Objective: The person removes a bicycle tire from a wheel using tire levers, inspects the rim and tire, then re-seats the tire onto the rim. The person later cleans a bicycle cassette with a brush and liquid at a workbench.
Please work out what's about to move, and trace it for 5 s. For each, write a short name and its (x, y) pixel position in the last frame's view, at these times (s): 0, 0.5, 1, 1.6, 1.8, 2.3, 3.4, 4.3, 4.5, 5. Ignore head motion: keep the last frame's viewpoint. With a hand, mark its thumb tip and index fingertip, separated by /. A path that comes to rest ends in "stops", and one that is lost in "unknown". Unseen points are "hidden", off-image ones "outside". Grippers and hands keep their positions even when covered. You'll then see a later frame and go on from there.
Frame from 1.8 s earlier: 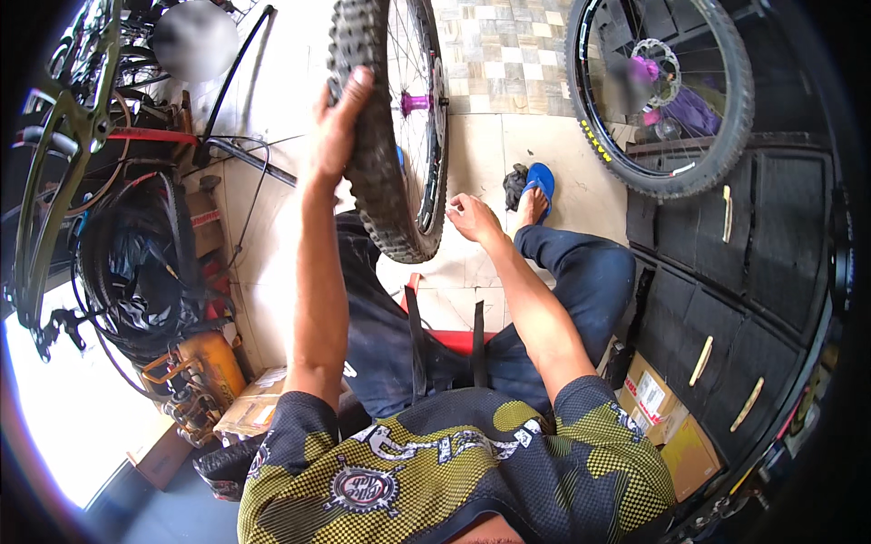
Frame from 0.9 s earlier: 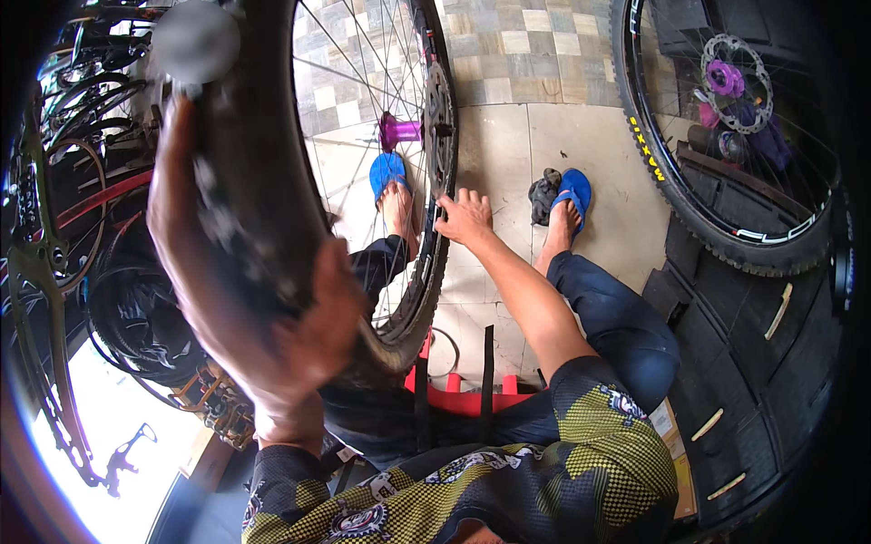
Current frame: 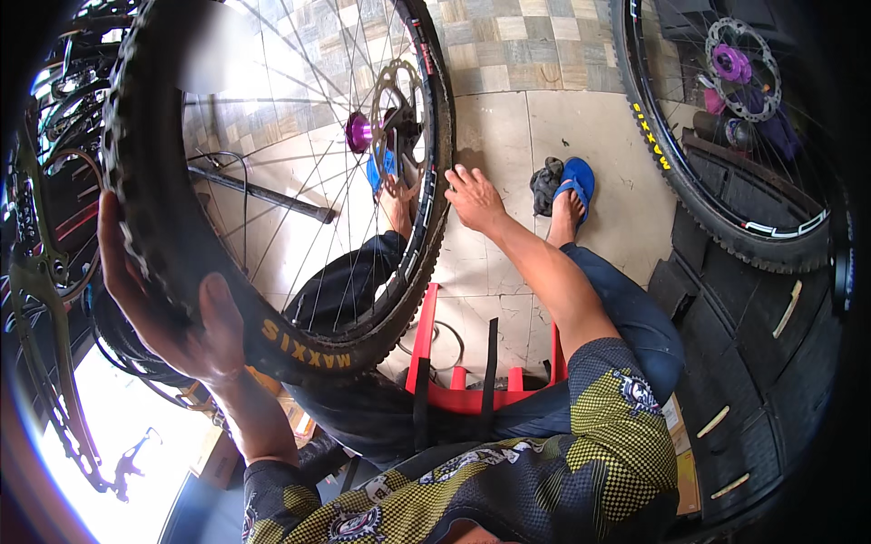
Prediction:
knobby bicycle wheel with purple hub and loose tire: (313, 150) (281, 256) (310, 283) (308, 268) (314, 277) (325, 278) (343, 264) (335, 280) (334, 275) (342, 286)
left hand: (208, 273)/(100, 208) (316, 347)/(180, 299) (350, 403)/(267, 396) (345, 396)/(258, 389) (348, 393)/(269, 386) (360, 399)/(292, 396) (373, 400)/(306, 400) (375, 404)/(302, 406) (374, 404)/(301, 407) (384, 404)/(319, 411)
right hand: (457, 199)/(453, 194) (437, 310)/(425, 295) (452, 325)/(429, 311) (404, 368)/(401, 352) (392, 379)/(392, 366) (399, 355)/(394, 358) (398, 324)/(405, 321) (412, 330)/(410, 325) (407, 346)/(404, 345) (388, 373)/(384, 373)

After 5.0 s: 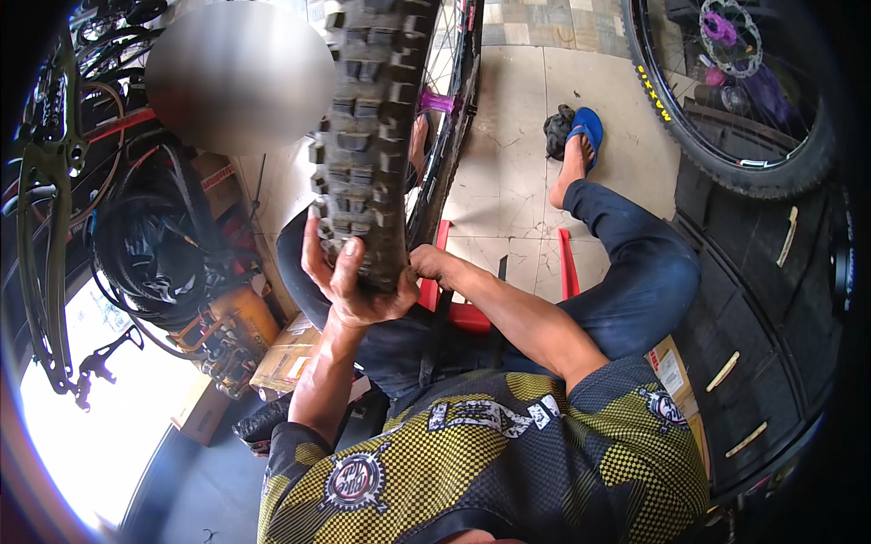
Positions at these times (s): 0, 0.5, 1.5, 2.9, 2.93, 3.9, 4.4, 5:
knobby bicycle wheel with purple hub and loose tire: (395, 112) (437, 128) (470, 115) (468, 15) (471, 13) (454, 3) (472, 7) (450, 18)
left hand: (408, 267)/(345, 236) (430, 274)/(400, 248) outside (395, 158)/(348, 85) (396, 156)/(348, 81) (386, 112)/(331, 47) (409, 131)/(345, 45) (373, 138)/(316, 73)
right hand: (399, 288)/(394, 289) (395, 289)/(390, 290) (404, 284)/(400, 283) (528, 101)/(519, 98) (524, 100)/(515, 96) (474, 127)/(471, 128) (423, 158)/(421, 166) (441, 152)/(452, 148)

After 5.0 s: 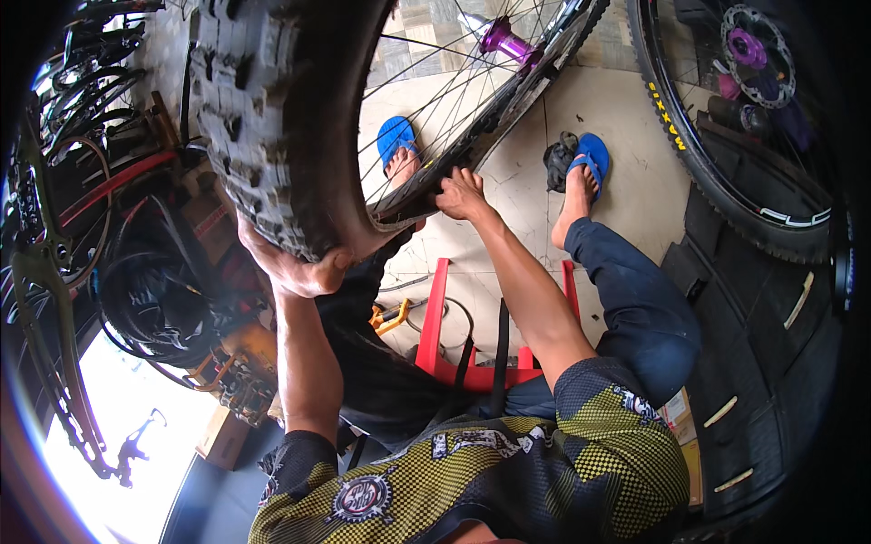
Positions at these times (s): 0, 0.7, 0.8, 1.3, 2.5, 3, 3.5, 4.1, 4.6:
knobby bicycle wheel with purple hub and loose tire: (415, 75) (428, 76) (427, 79) (436, 76) (384, 111) (469, 39) (531, 38) (696, 30) (683, 41)
left hand: (340, 255)/(265, 176) (353, 264)/(269, 193) (351, 266)/(274, 192) (366, 269)/(279, 183) outside (289, 237)/(202, 123) outside unknown
right hand: (431, 199)/(443, 189) (434, 192)/(434, 192) (432, 196)/(434, 197) (401, 209)/(410, 208) (459, 239)/(464, 231) (549, 95)/(552, 96) (539, 122)/(545, 124) (472, 134)/(478, 133) (532, 133)/(537, 130)

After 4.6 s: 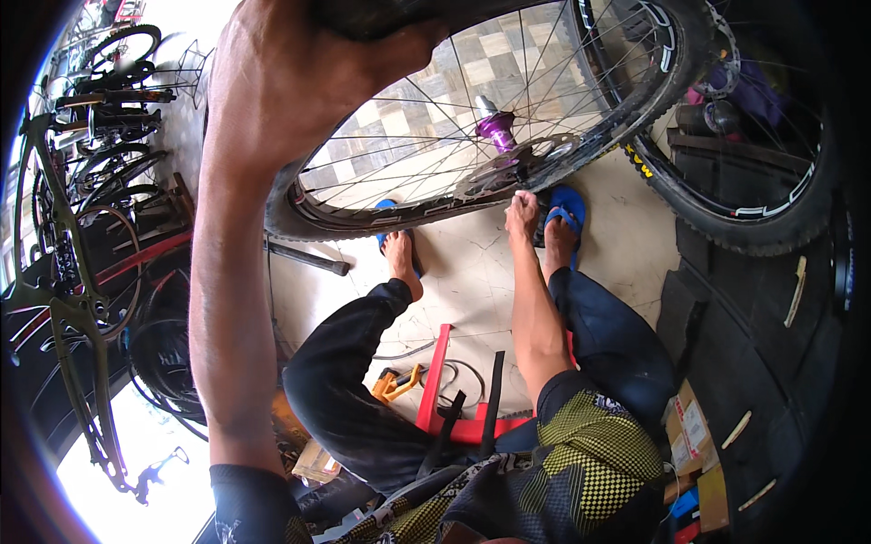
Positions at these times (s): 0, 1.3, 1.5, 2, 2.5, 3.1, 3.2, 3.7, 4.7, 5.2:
knobby bicycle wheel with purple hub and loose tire: (490, 109) (497, 130) (492, 126) (482, 126) (481, 130) (470, 145) (475, 143) (473, 139) (461, 152) (464, 148)
left hand: (433, 22)/outside (453, 28)/outside (452, 36)/(390, 8) (433, 48)/(374, 21) (462, 66)/(411, 22) (465, 74)/(416, 40) (458, 74)/(410, 42) (438, 68)/(384, 44) (434, 89)/(362, 52) (404, 61)/(334, 29)
right hand: (509, 196)/(515, 192) (454, 217)/(473, 211) (448, 217)/(456, 221) (464, 213)/(474, 215) (458, 215)/(467, 215) (461, 225)/(482, 217) (469, 224)/(484, 218) (479, 219)/(485, 220) (453, 253)/(448, 262) (454, 237)/(465, 221)

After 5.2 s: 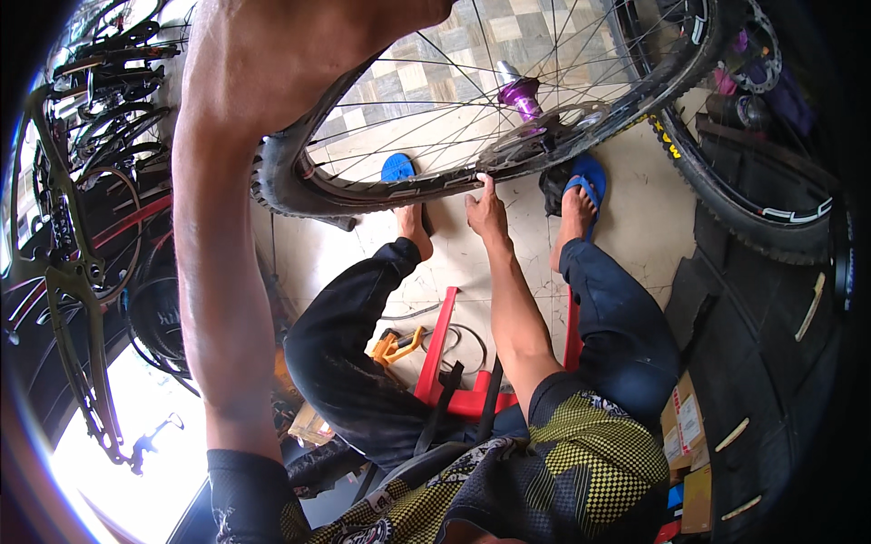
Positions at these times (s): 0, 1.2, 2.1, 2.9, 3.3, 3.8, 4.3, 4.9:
knobby bicycle wheel with purple hub and loose tire: (506, 84) (480, 109) (556, 218) (642, 376) (653, 393) (687, 408) (680, 392) (680, 392)
small crumpled dirty rag: hidden hidden (717, 524) (668, 475) (676, 522) (655, 523) (652, 485) (435, 280)
left hand: outside (338, 89)/(272, 24) (501, 335)/(483, 279) (646, 509)/(687, 519) (660, 475)/(683, 482) (704, 459)/(738, 452) (596, 460)/(649, 410) (290, 370)/(307, 367)
right hand: (468, 197)/(480, 181) (375, 265)/(376, 236) unknown

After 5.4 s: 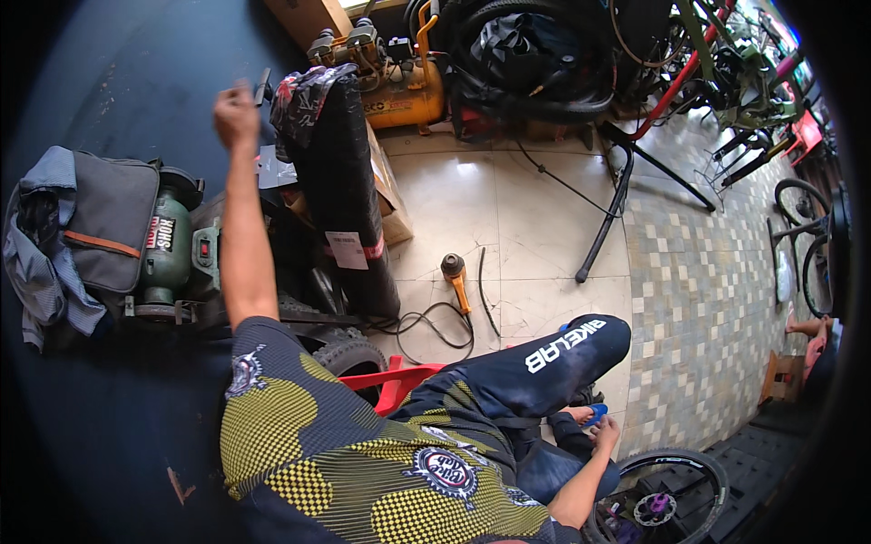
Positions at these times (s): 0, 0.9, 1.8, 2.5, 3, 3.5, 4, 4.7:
Maxxis bicycle wheel with purple hub and white rim decals: (656, 507) (656, 507) (656, 504) (654, 489) (654, 493) (662, 492) (655, 495) (644, 502)
left hand: (248, 82)/(243, 97) (630, 162)/(635, 148) (575, 403)/(580, 391) (575, 402)/(579, 389) (575, 403)/(580, 391) (573, 400)/(579, 388) (575, 400)/(580, 387) (570, 393)/(575, 380)
right hand: (605, 412)/(603, 413) (651, 475)/(656, 475) (645, 542)/outside (687, 510)/(685, 529) (695, 512)/(686, 535) (660, 518)/(652, 540) (673, 519)/outside (675, 523)/outside

